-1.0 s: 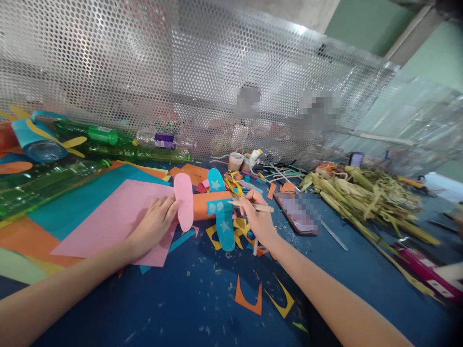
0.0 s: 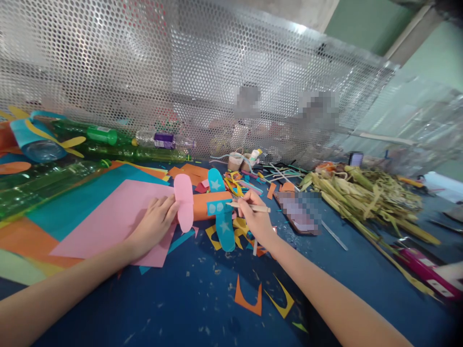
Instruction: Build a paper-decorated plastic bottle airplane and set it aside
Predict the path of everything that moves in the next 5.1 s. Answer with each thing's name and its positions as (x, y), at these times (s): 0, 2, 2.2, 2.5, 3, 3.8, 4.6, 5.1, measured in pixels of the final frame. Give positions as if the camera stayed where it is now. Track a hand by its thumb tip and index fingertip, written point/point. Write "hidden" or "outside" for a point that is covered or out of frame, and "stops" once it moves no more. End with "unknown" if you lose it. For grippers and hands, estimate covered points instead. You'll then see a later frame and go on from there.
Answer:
left hand: (170, 212)/(179, 207) (170, 207)/(179, 194) (168, 207)/(178, 195) (168, 213)/(178, 204) (183, 213)/(179, 206) (184, 212)/(177, 213) stops
right hand: (239, 198)/(245, 207) (246, 191)/(241, 200) (241, 196)/(241, 202) (241, 195)/(241, 203) (240, 201)/(242, 211) (236, 203)/(243, 213) stops

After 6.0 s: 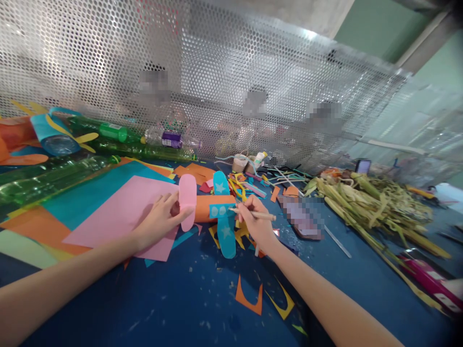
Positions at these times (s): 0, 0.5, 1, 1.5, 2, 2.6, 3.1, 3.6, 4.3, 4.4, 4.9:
left hand: (190, 207)/(181, 211) (190, 208)/(182, 211) (189, 208)/(183, 209) (197, 206)/(196, 198) (215, 222)/(222, 208) (210, 214)/(216, 210) stops

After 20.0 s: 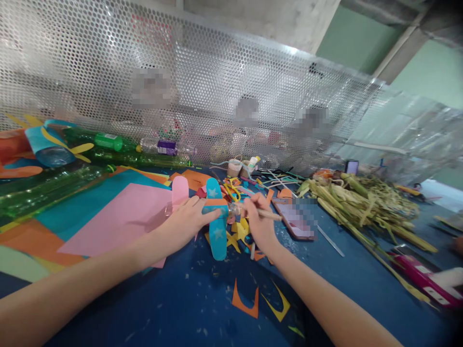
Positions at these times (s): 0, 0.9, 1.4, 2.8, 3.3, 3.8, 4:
beige marker pen: (260, 212) (249, 212) (250, 205) (224, 211) (228, 208) stops
left hand: (203, 218)/(220, 213) (177, 170)/(174, 179) (196, 210)/(191, 199) (202, 206)/(206, 206) stops
right hand: (246, 199)/(250, 209) (241, 203)/(243, 207) (243, 197)/(244, 202) (214, 199)/(223, 210) (220, 199)/(227, 210) stops

